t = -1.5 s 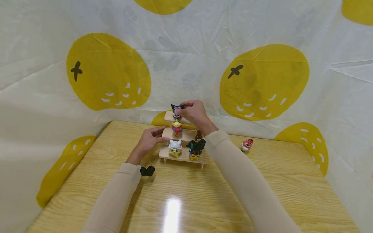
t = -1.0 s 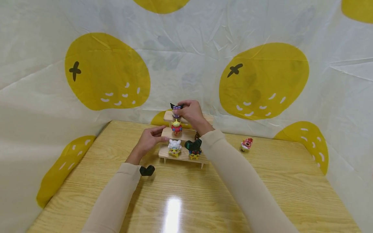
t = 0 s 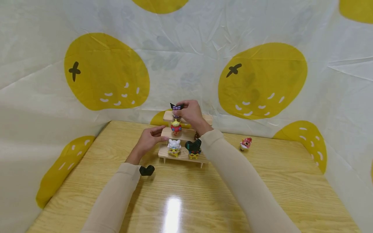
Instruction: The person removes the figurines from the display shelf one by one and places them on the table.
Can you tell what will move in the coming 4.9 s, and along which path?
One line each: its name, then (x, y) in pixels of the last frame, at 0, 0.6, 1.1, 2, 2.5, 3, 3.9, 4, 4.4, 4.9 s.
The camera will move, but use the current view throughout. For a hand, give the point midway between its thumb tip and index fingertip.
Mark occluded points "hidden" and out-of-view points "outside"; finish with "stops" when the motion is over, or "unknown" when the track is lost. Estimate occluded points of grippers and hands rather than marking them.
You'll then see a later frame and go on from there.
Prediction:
purple figurine with black ears: (177, 111) (179, 110) (183, 109) (188, 110) (191, 111) (194, 111) (200, 112) (200, 112) (202, 112) (204, 113)
right hand: (177, 109) (180, 108) (184, 107) (189, 108) (192, 110) (195, 109) (200, 110) (201, 110) (203, 110) (205, 111)

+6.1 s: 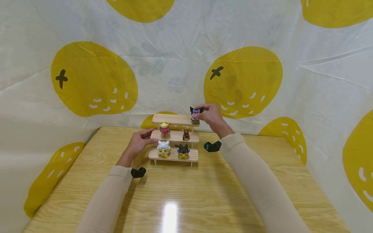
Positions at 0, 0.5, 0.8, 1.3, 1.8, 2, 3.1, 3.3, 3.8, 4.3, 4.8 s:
purple figurine with black ears: (196, 115) (199, 114) (201, 115) (203, 115) (204, 116) (205, 116) (211, 117) (212, 117) (214, 118) (217, 120) (218, 121)
right hand: (196, 112) (200, 112) (202, 112) (204, 113) (206, 114) (207, 114) (213, 116) (214, 116) (216, 117) (218, 118) (220, 120)

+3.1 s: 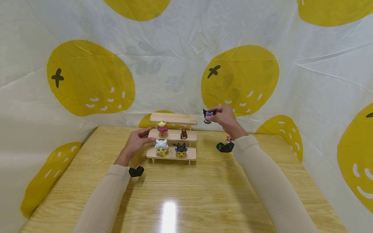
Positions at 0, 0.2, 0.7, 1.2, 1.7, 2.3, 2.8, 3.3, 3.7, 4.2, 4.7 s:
purple figurine with black ears: (209, 116) (209, 116) (212, 117) (214, 118) (216, 120) (216, 121) (217, 122) (217, 124) stops
right hand: (210, 115) (211, 115) (213, 116) (216, 117) (217, 118) (218, 120) (218, 121) (218, 122) stops

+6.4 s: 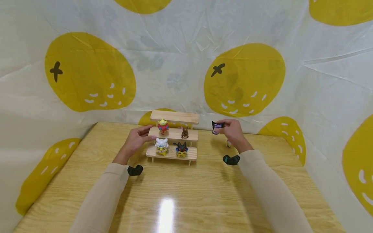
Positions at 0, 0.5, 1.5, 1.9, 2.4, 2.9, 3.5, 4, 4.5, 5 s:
purple figurine with black ears: (217, 127) (217, 128) (216, 131) (216, 132) (216, 132) (215, 134) (214, 134) (214, 135) stops
right hand: (219, 127) (219, 127) (217, 129) (217, 130) (218, 131) (217, 132) (217, 133) (216, 134) stops

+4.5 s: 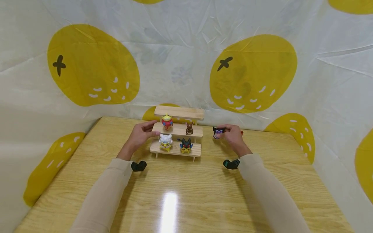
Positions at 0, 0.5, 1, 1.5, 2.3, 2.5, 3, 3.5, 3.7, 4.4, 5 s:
purple figurine with black ears: (218, 133) (217, 133) (216, 134) (216, 134) (215, 135) (215, 134) (215, 135) (214, 135) (214, 135) (214, 136) (212, 139)

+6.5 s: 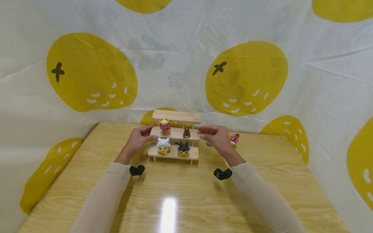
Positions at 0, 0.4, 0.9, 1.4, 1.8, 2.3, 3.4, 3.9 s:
small brown figurine: (186, 132) (186, 132) (186, 132) (187, 132) (190, 132) (194, 133) (201, 135) (203, 136)
right hand: (203, 131) (196, 130) (189, 128) (189, 129) (192, 129) (197, 129) (205, 131) (208, 132)

